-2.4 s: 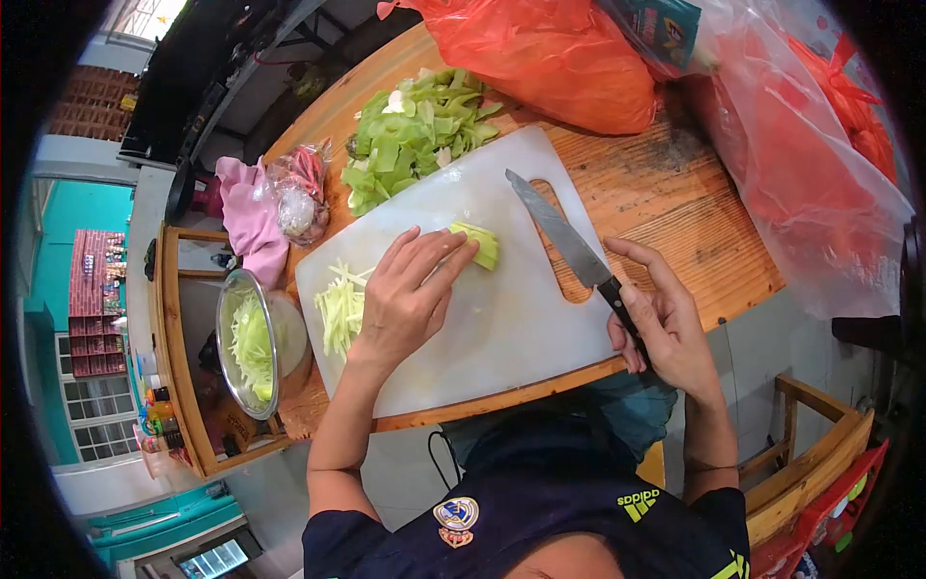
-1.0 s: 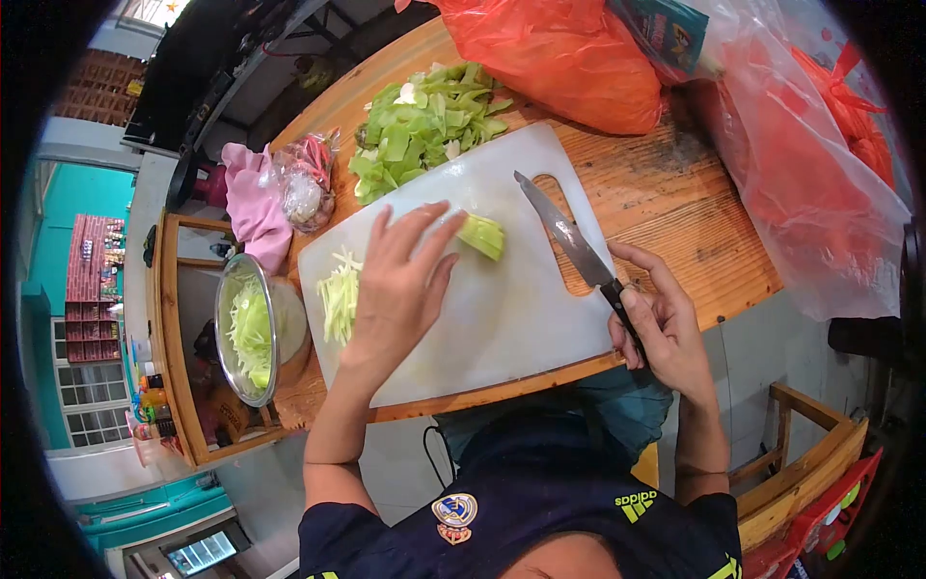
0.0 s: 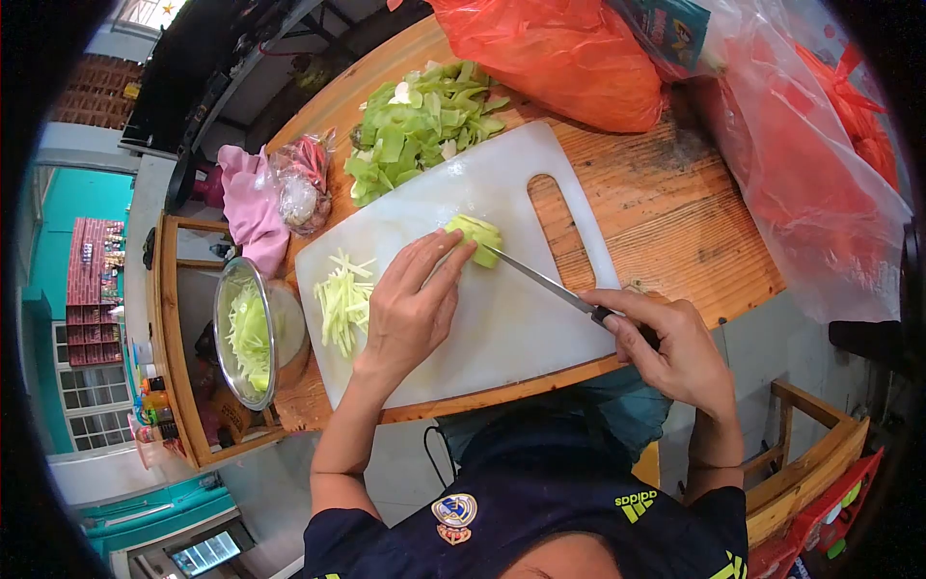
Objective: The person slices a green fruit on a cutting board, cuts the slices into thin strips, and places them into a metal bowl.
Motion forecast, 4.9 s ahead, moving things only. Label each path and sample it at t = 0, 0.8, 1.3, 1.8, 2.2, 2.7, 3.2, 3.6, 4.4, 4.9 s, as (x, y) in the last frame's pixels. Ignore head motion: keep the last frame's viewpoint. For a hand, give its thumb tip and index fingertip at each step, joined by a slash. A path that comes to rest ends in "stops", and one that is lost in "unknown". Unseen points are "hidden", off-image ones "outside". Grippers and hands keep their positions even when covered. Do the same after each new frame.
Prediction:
black-handled kitchen knife: (567, 297) (558, 292) (524, 303) (490, 306) (507, 334) (501, 337) (497, 338) (503, 346) (526, 359) (506, 344)
stack of pale green fruit slices: (476, 249) (469, 261) (462, 270) (461, 283) (459, 309) stops
left hand: (447, 279)/(470, 244) (454, 290)/(449, 267) (470, 297)/(440, 256) (480, 305)/(453, 272) (479, 339)/(451, 302) stops
right hand: (613, 321)/(588, 296) (613, 331)/(593, 299) (577, 340)/(552, 306) (525, 353)/(507, 312) (537, 372)/(521, 329) (530, 376)/(503, 339) (533, 381)/(509, 343) (534, 394)/(508, 349) (564, 414)/(538, 372) (542, 396)/(513, 352)

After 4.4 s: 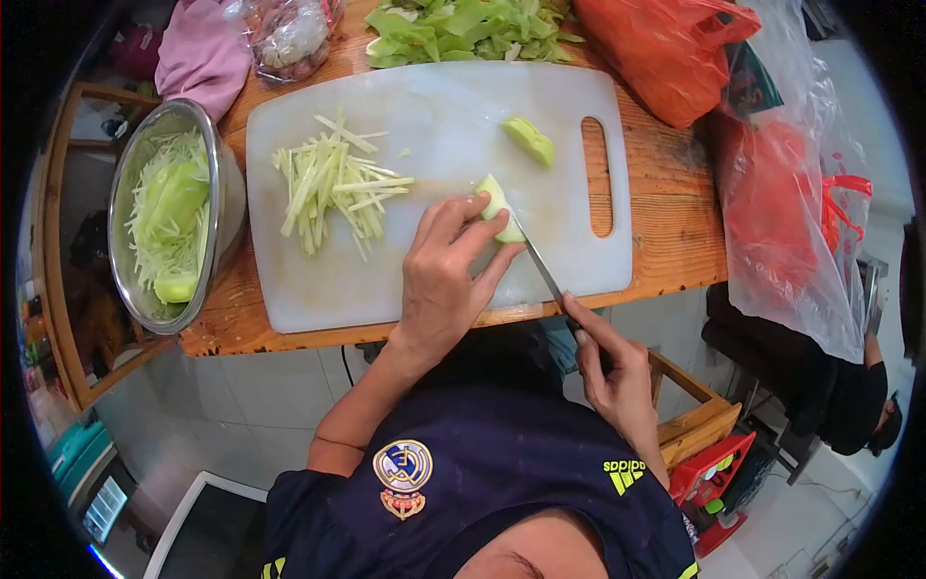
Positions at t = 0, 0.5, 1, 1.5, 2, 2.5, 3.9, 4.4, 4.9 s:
black-handled kitchen knife: (551, 284) (549, 266) (558, 287) (548, 270) (526, 236) (565, 283) (527, 244) (569, 281) (546, 276)
right hand: (581, 342)/(569, 298) (574, 322)/(563, 276) (588, 346)/(579, 304) (576, 330)/(566, 282) (549, 295)/(537, 245) (587, 335)/(578, 294) (551, 302)/(539, 250) (591, 335)/(582, 296) (573, 333)/(562, 284)

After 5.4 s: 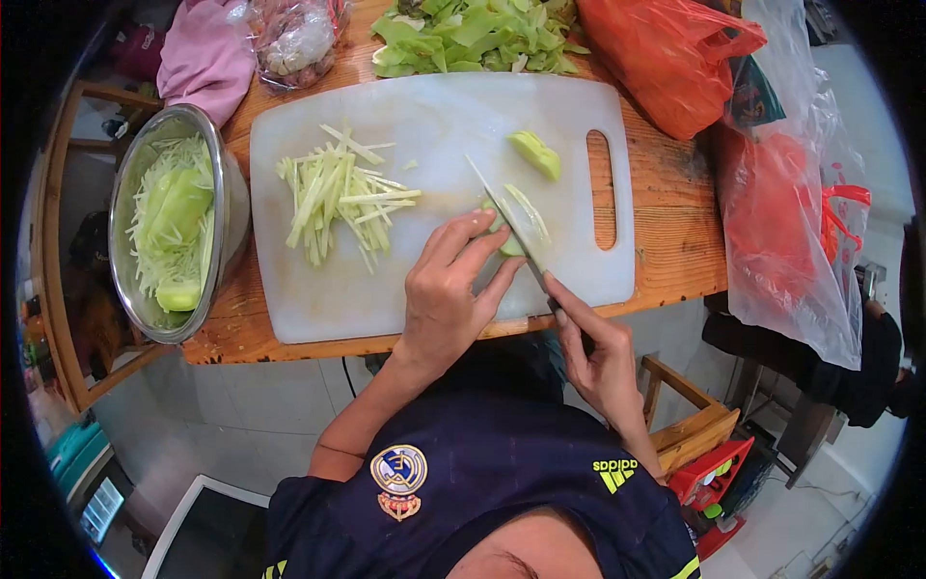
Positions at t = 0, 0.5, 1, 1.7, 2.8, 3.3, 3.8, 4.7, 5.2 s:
black-handled kitchen knife: (527, 252) (568, 290) (558, 289) (539, 274) (549, 289) (597, 307) (546, 287) (555, 310) (547, 291)
right hand: (567, 313)/(551, 276) (597, 338)/(585, 302) (585, 341)/(573, 303) (565, 327)/(556, 279) (578, 332)/(564, 293) (617, 352)/(608, 314) (575, 343)/(563, 295) (583, 362)/(571, 317) (576, 344)/(566, 298)

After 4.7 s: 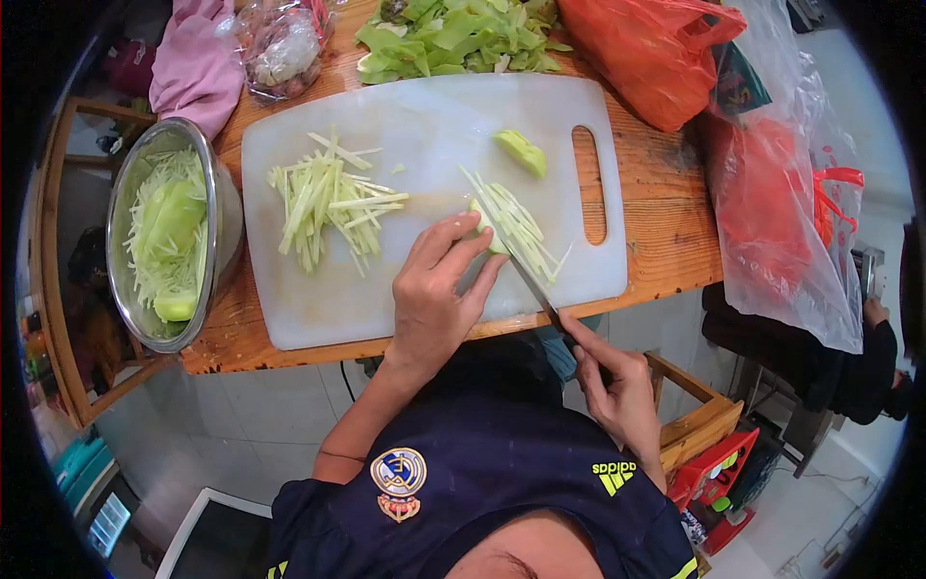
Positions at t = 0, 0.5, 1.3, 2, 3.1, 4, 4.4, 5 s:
black-handled kitchen knife: (547, 307) (538, 287) (537, 288) (537, 288) (547, 298) (517, 269) (543, 304) (533, 292)
right hand: (578, 358)/(564, 313) (570, 340)/(556, 294) (562, 338)/(553, 295) (569, 339)/(555, 296) (579, 339)/(567, 304) (544, 319)/(530, 272) (570, 346)/(559, 309) (565, 337)/(549, 296)

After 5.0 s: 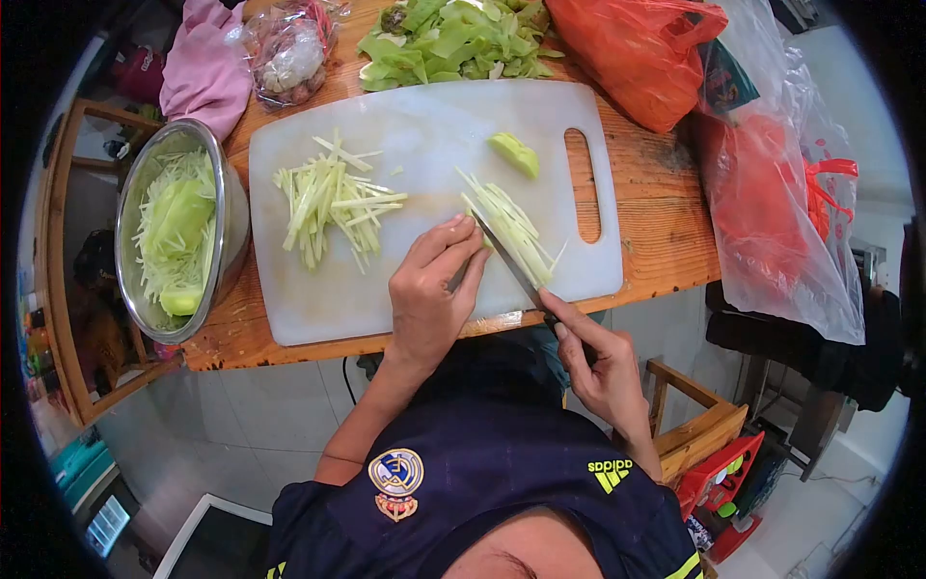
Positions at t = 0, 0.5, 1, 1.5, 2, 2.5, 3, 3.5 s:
black-handled kitchen knife: (528, 288) (508, 264) (541, 291) (521, 280) (513, 281) (591, 287) (576, 301) (547, 301)
stack of pale green fruit slices: (483, 233) (484, 232) (506, 224) (502, 224) (500, 224) (505, 225) (529, 246) (503, 254)
left hand: (480, 253)/(480, 230) (480, 252)/(480, 231) (477, 250)/(478, 229) (474, 249)/(477, 229) (473, 249)/(476, 231) (470, 261)/(457, 231) (506, 264)/(543, 232) (475, 247)/(500, 233)
right hand: (560, 332)/(544, 291) (532, 310)/(519, 266) (565, 327)/(552, 289) (552, 326)/(536, 286) (539, 325)/(527, 284) (610, 327)/(603, 294) (597, 341)/(588, 308) (574, 328)/(558, 295)

